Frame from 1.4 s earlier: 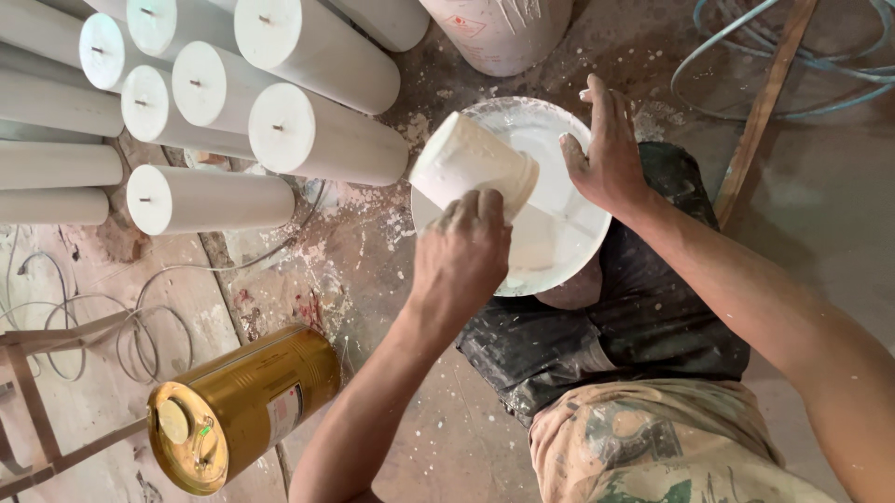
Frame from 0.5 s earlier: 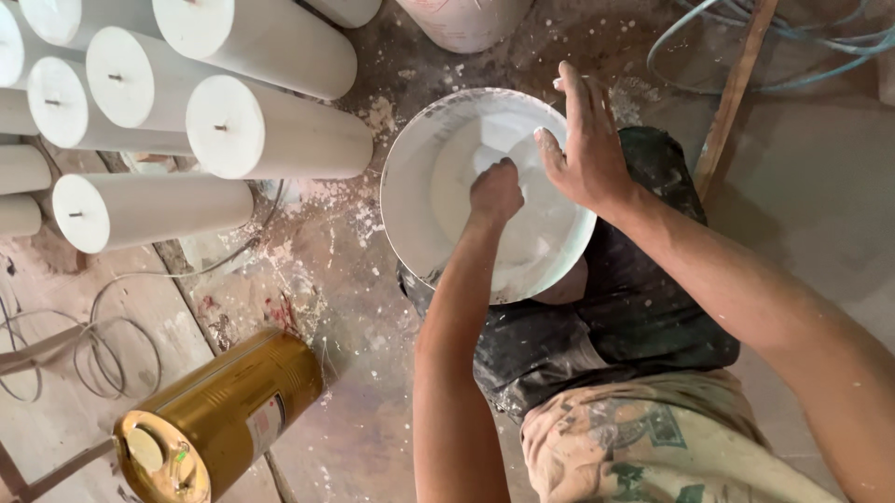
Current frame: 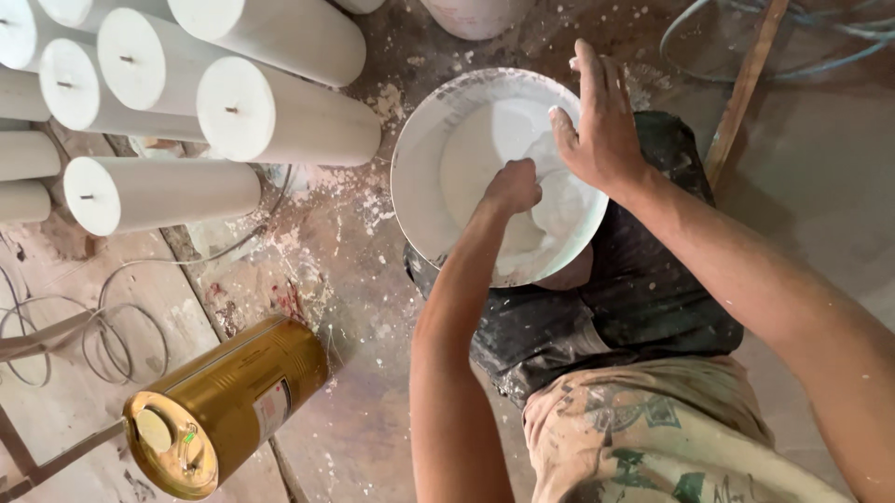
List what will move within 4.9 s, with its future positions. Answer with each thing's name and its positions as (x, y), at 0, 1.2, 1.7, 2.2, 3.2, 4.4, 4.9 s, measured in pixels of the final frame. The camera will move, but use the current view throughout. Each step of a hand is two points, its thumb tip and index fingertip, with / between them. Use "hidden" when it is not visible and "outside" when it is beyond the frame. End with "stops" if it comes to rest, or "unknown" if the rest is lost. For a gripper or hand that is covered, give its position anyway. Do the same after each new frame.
white plastic mug: (545, 193) (430, 156) (460, 163) (483, 144) (541, 201) (452, 152) (475, 161)
left hand: (537, 188)/(531, 176) (460, 206)/(440, 194) (494, 218)/(479, 209) (499, 168)/(495, 155) (529, 198)/(522, 200) (497, 189)/(479, 180) (505, 176)/(491, 166)

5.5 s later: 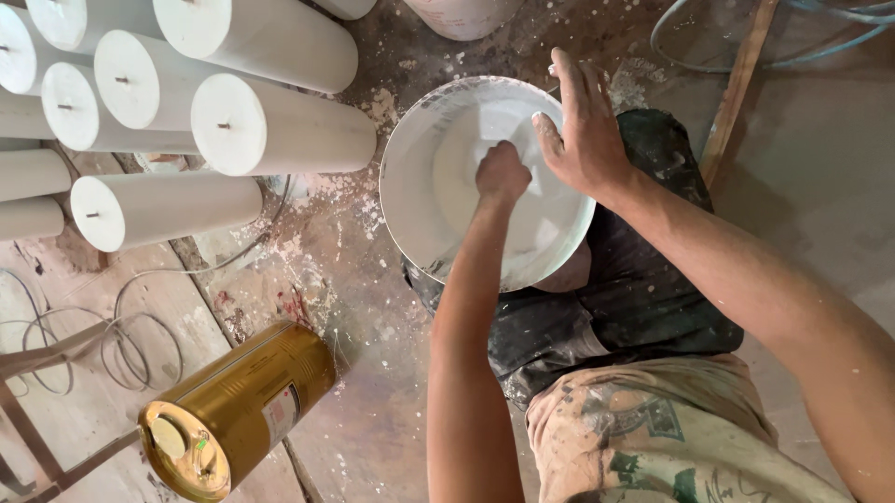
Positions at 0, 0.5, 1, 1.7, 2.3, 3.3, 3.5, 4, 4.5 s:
white plastic mug: (501, 154) (539, 182) (488, 181) (438, 165) (470, 158) (530, 135) (529, 150) (500, 169) (445, 172)
left hand: (522, 168)/(511, 153) (540, 182)/(526, 186) (480, 186)/(467, 192) (486, 193)/(465, 187) (500, 182)/(493, 177) (540, 140)/(518, 135) (557, 141)/(534, 157) (484, 173)/(473, 181) (474, 182)/(451, 184)

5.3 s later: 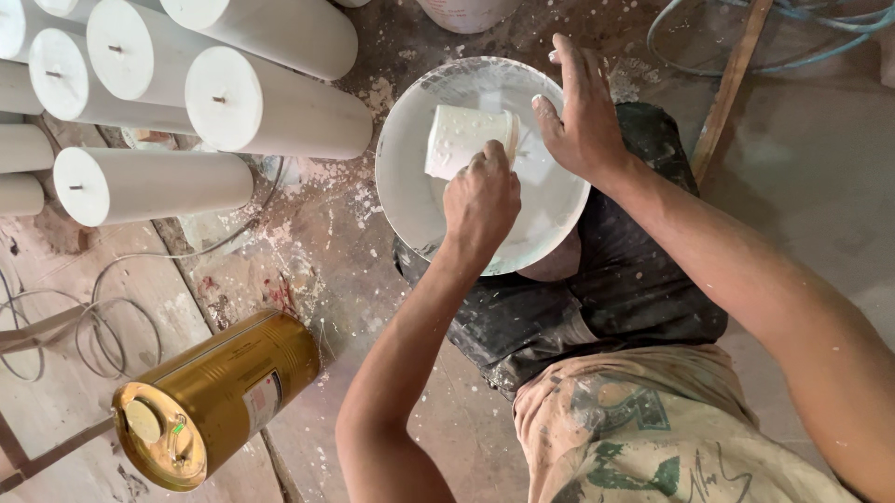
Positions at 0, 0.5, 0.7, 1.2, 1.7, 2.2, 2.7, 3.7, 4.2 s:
white plastic mug: (471, 142) (472, 142) (456, 152) (459, 170) (533, 140) (532, 139) (500, 170) (512, 129) (510, 110)
left hand: (510, 175)/(494, 164) (491, 174)/(472, 165) (460, 188)/(444, 184) (449, 196)/(433, 169) (428, 142)/(370, 120) (428, 149)/(375, 127) (432, 149)/(382, 129) (418, 145)/(375, 135) (415, 147)/(371, 136)
right hand: (540, 103)/(561, 35) (523, 145)/(503, 134) (489, 168)/(484, 159) (491, 173)/(500, 173) (527, 127)/(538, 109) (497, 142)/(502, 128) (473, 166)/(492, 168) (528, 116)/(535, 88) (516, 151)/(504, 127)

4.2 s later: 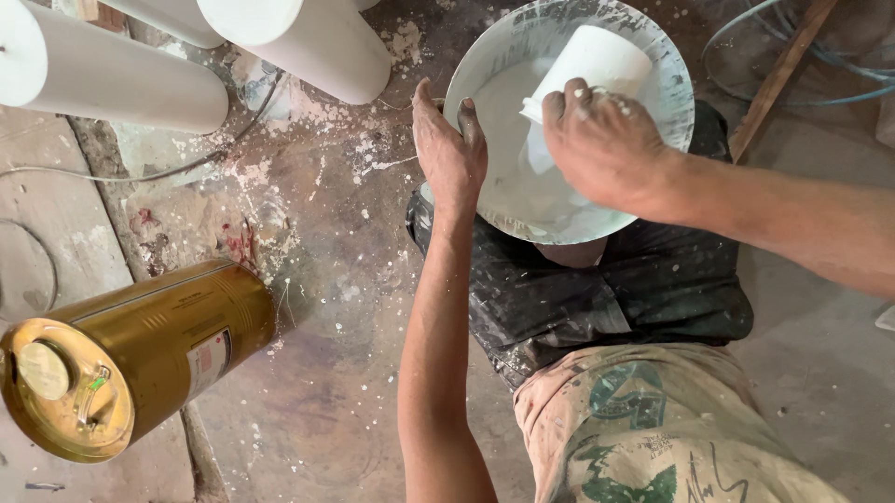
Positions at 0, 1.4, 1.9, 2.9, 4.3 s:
white plastic mug: (589, 80) (516, 145) (505, 133) (600, 64) (522, 133)
left hand: (465, 102)/(419, 78) (473, 117)/(415, 95) (462, 99)/(408, 93) (454, 95)/(402, 86) (460, 99)/(410, 93)
right hand: (584, 125)/(575, 97) (496, 141)/(506, 113) (526, 122)/(519, 102) (588, 115)/(577, 76) (519, 161)/(517, 129)

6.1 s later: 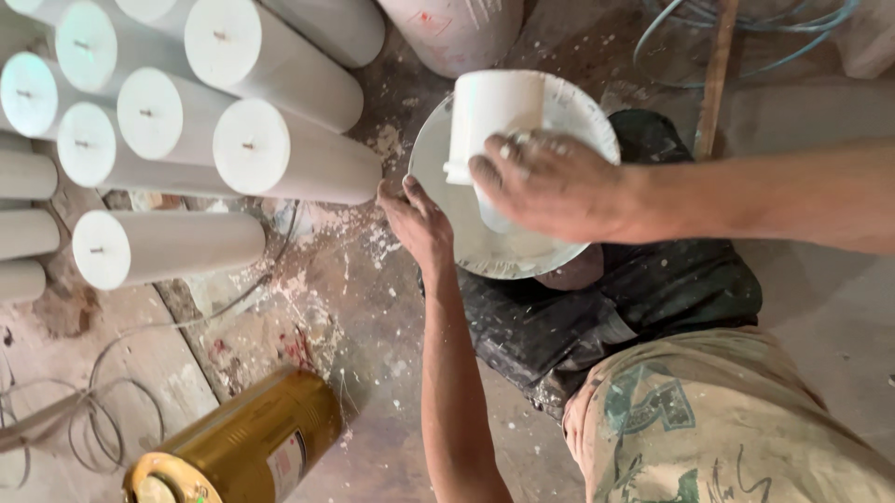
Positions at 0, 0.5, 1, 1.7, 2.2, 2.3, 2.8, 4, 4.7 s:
white plastic mug: (496, 123) (489, 177) (524, 166) (535, 147) (503, 147) (499, 165) (491, 192) (522, 102) (512, 144)
left hand: (407, 181)/(382, 183) (395, 200)/(376, 189) (406, 197)/(373, 197) (442, 182)/(386, 167) (446, 182)/(395, 171) (447, 176)/(396, 165) (446, 163)/(402, 160) (424, 168)/(392, 169) (422, 169)/(392, 169)
right hand: (514, 178)/(480, 150) (484, 229)/(469, 198) (518, 204)/(509, 184) (534, 168)/(523, 156) (501, 165)/(491, 152) (492, 171)/(485, 160) (490, 189)/(493, 182) (538, 142)/(523, 115) (526, 193)/(496, 169)

